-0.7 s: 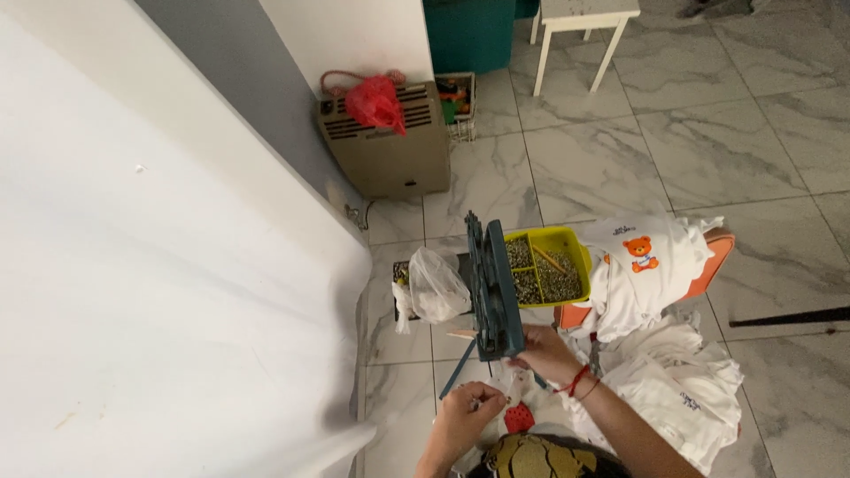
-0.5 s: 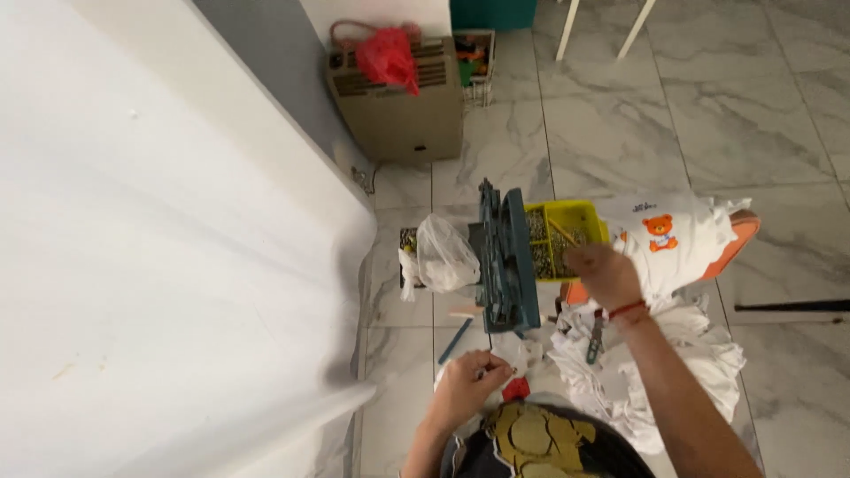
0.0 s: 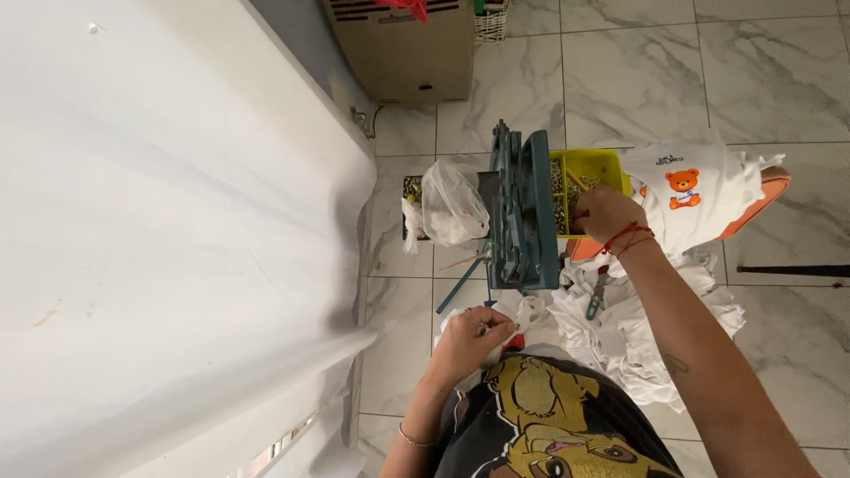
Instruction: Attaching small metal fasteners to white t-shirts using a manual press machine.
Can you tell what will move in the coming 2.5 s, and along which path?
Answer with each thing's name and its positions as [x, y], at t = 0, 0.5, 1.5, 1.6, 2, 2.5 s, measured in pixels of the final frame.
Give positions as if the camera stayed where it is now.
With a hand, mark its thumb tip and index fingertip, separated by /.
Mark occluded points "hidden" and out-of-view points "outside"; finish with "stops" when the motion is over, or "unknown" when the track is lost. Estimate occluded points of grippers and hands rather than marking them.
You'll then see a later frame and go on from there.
white t-shirt with metal snap: [510, 323] [497, 328] [491, 348] [501, 350] [500, 346] [493, 351]
left hand: [511, 325]/[513, 327] [510, 329]/[511, 329] [494, 347]/[497, 332] [504, 349]/[504, 333] [493, 375]/[486, 356] [470, 346]/[447, 369]
right hand: [576, 222]/[575, 217] [560, 230]/[560, 223] [509, 305]/[505, 292] [497, 378]/[488, 331] [541, 348]/[541, 352] [530, 349]/[519, 335]

